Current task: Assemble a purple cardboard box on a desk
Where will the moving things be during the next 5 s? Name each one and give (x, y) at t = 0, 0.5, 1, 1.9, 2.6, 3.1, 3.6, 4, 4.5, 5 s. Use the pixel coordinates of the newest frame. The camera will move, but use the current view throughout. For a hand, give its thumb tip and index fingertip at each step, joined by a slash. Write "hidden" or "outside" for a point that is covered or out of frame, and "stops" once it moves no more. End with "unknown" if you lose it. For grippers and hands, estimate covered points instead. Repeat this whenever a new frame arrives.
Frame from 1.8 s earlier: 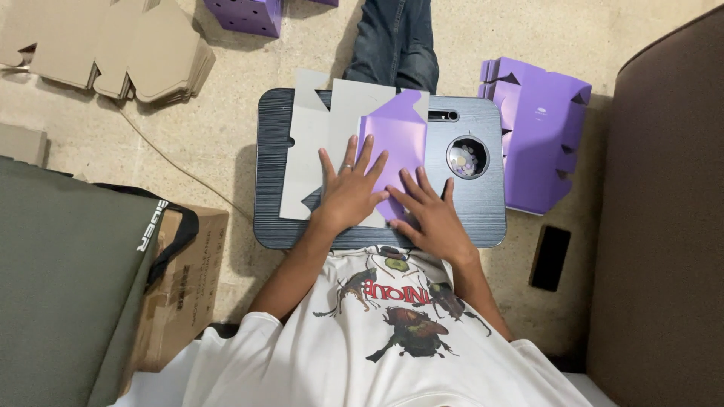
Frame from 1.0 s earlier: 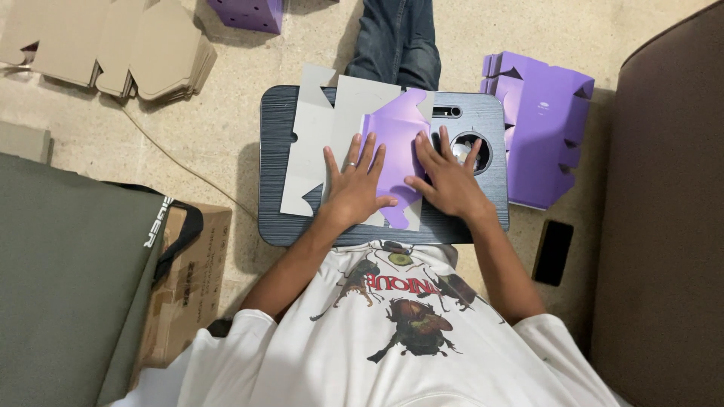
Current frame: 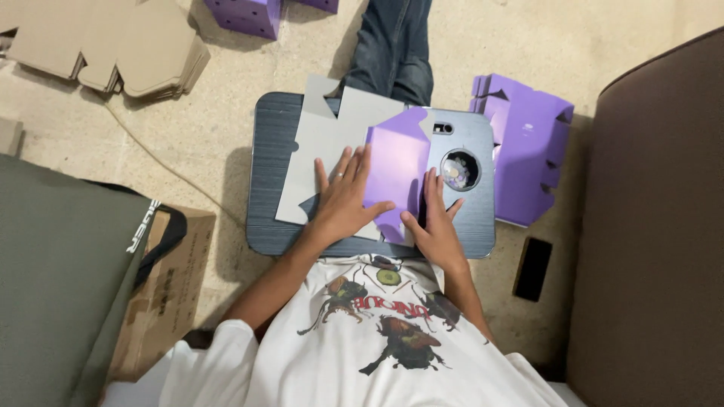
purple and grey cardboard box blank: (356, 162) (356, 159) (344, 159) (343, 166) (344, 161) (345, 156) (353, 182) (355, 185) (364, 200) (347, 206)
left hand: (396, 205)/(368, 144) (356, 168)/(323, 133) (355, 179)/(346, 149) (382, 219)/(362, 161) (382, 219)/(368, 163) (372, 215)/(366, 160) (351, 171)/(346, 121) (354, 156)/(351, 121) (369, 176)/(354, 146) (365, 178)/(355, 146)
right hand: (401, 213)/(432, 170) (392, 210)/(419, 162) (362, 215)/(374, 169) (391, 239)/(382, 206) (387, 169)/(400, 125) (376, 178)/(394, 134) (358, 265)/(365, 218) (367, 264)/(364, 226) (405, 202)/(409, 171) (408, 200)/(412, 168)

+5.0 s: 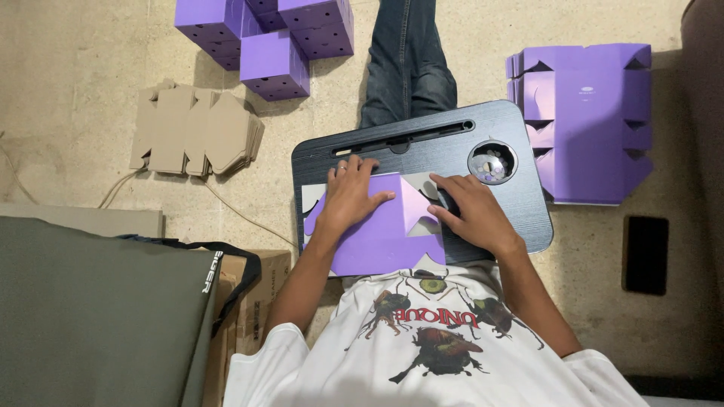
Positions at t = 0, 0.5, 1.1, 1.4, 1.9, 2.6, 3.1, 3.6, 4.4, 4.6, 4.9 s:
purple and grey cardboard box blank: (377, 225) (385, 220) (424, 167) (409, 165) (385, 175) (378, 177) (378, 175) (377, 173) (383, 150) (428, 150) (423, 141)
left hand: (390, 196)/(376, 169) (418, 210)/(399, 180) (386, 195)/(383, 206) (326, 176)/(340, 181) (350, 183)/(360, 161) (434, 215)/(428, 176) (435, 213)/(427, 172) (437, 209)/(419, 166) (415, 223)/(432, 200) (411, 238)/(434, 226) (394, 230)/(414, 227)
right hand: (432, 208)/(430, 175) (449, 192)/(440, 159) (501, 192)/(499, 169) (494, 210)/(483, 180) (420, 245)/(426, 207) (449, 217)/(442, 193) (444, 169)/(442, 141) (440, 203)/(440, 177) (414, 259)/(404, 243) (443, 231)/(444, 228) (448, 220)/(458, 210)

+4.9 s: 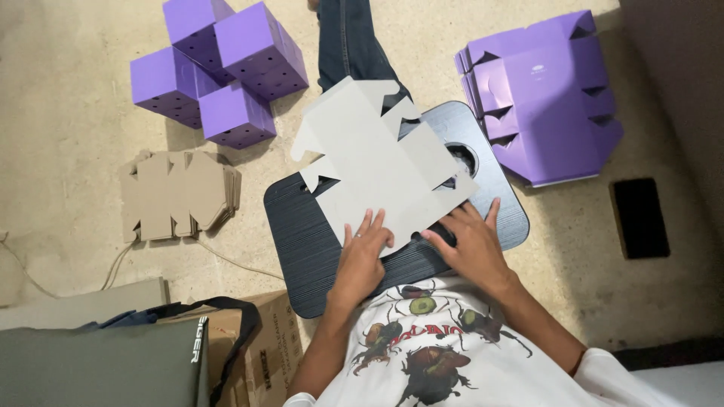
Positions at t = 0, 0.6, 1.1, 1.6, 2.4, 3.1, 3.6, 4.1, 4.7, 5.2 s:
left hand: (374, 256)/(390, 250) (400, 247)/(387, 217) (398, 241)/(398, 210) (405, 228)/(404, 184) (406, 228)/(403, 181) (404, 229)/(400, 184) stops
right hand: (421, 236)/(431, 223) (398, 262)/(397, 214) (402, 278)/(405, 217) (403, 266)/(397, 215) (419, 246)/(407, 214) (422, 268)/(412, 232) (415, 246)/(409, 210) (418, 266)/(411, 233) (442, 268)/(441, 223) (418, 284)/(420, 236)

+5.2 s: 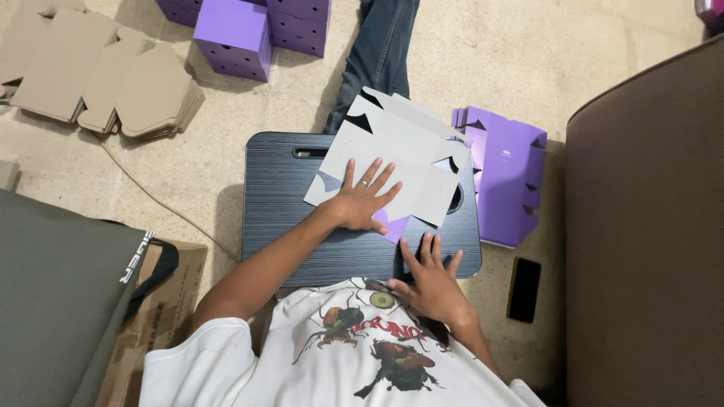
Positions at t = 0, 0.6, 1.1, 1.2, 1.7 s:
right hand: (389, 282)/(402, 240) (380, 265)/(409, 216) (375, 262)/(386, 216) (376, 261)/(389, 215) (385, 252)/(389, 221)

